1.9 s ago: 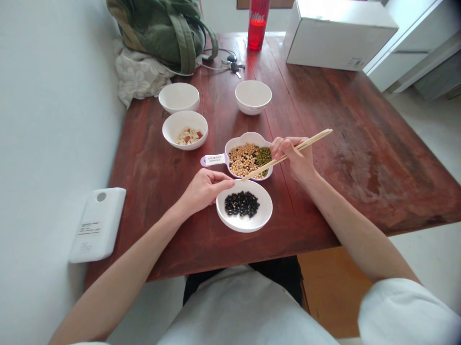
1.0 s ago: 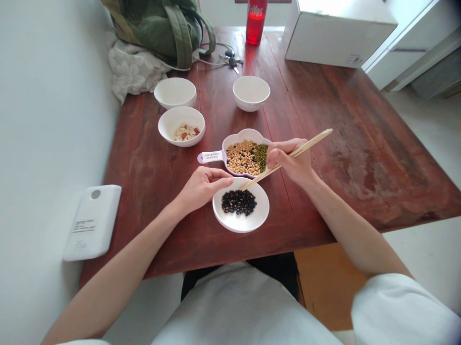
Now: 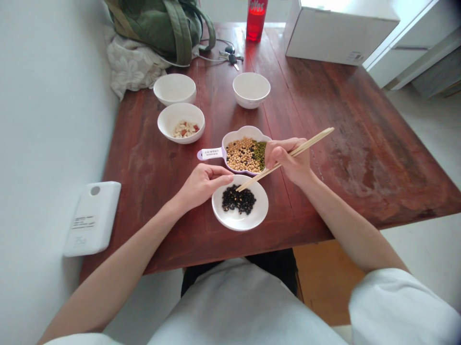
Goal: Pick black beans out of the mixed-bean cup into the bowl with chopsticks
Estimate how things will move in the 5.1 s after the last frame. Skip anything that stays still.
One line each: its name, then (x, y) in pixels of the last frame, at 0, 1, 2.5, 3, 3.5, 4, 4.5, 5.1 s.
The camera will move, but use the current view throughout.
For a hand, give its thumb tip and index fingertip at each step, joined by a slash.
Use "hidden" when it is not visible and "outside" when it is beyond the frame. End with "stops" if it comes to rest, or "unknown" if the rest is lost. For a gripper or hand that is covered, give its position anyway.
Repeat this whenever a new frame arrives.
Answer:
pair of wooden chopsticks: (286, 159) (280, 161) (282, 160) (283, 160) (282, 160) (281, 160) (286, 156) (290, 148)
right hand: (273, 150)/(269, 170) (264, 151)/(262, 171) (264, 146)/(265, 171) (264, 146)/(266, 171) (264, 147)/(265, 172) (262, 149)/(263, 171) (281, 133)/(275, 163) (282, 130)/(268, 152)

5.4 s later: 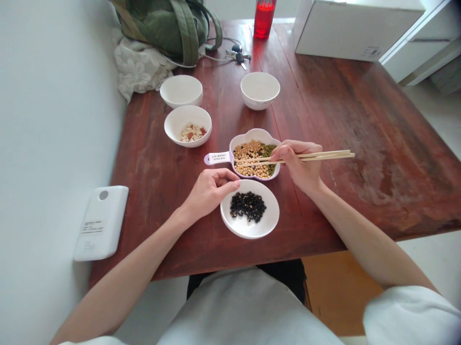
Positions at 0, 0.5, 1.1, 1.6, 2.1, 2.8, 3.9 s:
right hand: (279, 147)/(272, 162) (272, 148)/(268, 162) (271, 147)/(268, 159) (269, 149)/(267, 162) (267, 152)/(265, 163) (271, 152)/(268, 164) (275, 154)/(271, 167)

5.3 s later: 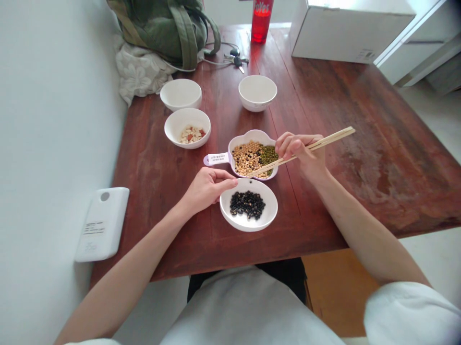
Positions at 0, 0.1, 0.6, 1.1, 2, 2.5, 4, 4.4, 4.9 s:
pair of wooden chopsticks: (300, 152) (304, 150) (305, 147) (298, 149) (293, 154) (294, 154) (298, 154) (293, 174) (308, 152)
right hand: (292, 143)/(284, 162) (297, 136)/(289, 156) (287, 137)/(283, 154) (284, 139)/(281, 155) (276, 151)/(276, 162) (279, 150)/(277, 161) (300, 141)/(285, 162) (270, 186)/(273, 193) (319, 125)/(293, 159)

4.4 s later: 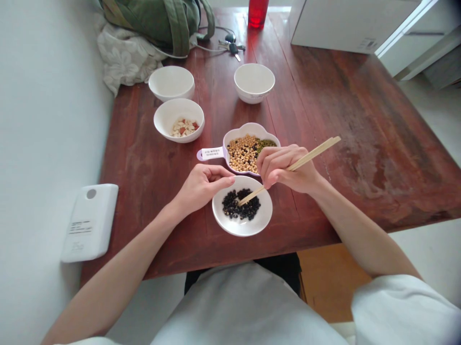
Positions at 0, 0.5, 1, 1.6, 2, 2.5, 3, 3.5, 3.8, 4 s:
pair of wooden chopsticks: (290, 171) (305, 147) (303, 145) (300, 147) (304, 141) (285, 153) (297, 151) (289, 153) (286, 153) (285, 153)
right hand: (265, 183)/(268, 190) (318, 117)/(290, 154) (314, 118)/(289, 153) (313, 117)/(289, 155) (310, 118)/(282, 143) (272, 146)/(262, 158) (282, 142)/(269, 157) (267, 146)/(264, 161) stops

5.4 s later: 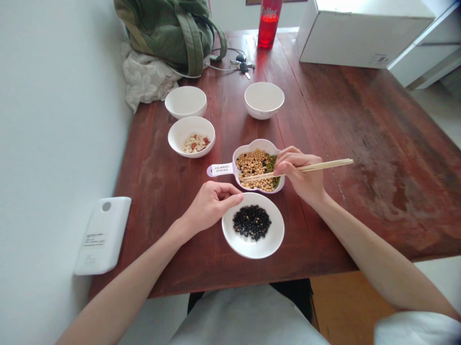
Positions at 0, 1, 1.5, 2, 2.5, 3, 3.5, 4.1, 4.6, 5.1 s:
pair of wooden chopsticks: (297, 171) (299, 174) (310, 181) (317, 188) (320, 186) (324, 184) (328, 183) (320, 189) (315, 194) (312, 192)
right hand: (277, 164)/(276, 178) (277, 170)/(276, 182) (280, 175)/(280, 189) (279, 187)/(283, 195) (284, 183)/(287, 193) (295, 183)/(290, 191) (312, 177)/(296, 194) (301, 182)/(290, 202) (292, 188)/(285, 204) (294, 185)/(286, 202)

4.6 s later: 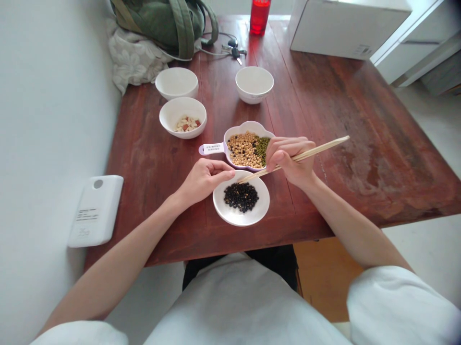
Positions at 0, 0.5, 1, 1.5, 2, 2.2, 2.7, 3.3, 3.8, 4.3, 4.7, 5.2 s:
pair of wooden chopsticks: (294, 160) (292, 159) (290, 159) (289, 160) (288, 161) (288, 160) (288, 160) (288, 160) (301, 155) (289, 164) (323, 141) (311, 134)
right hand: (273, 154)/(269, 174) (275, 151)/(270, 173) (272, 152)/(269, 174) (271, 153)/(268, 174) (269, 154)/(267, 175) (267, 154)/(266, 175) (265, 155)/(266, 175) (267, 155)/(267, 175) (288, 144)/(279, 171) (266, 172)/(274, 184) (317, 122)/(298, 155) (296, 117)/(284, 141)

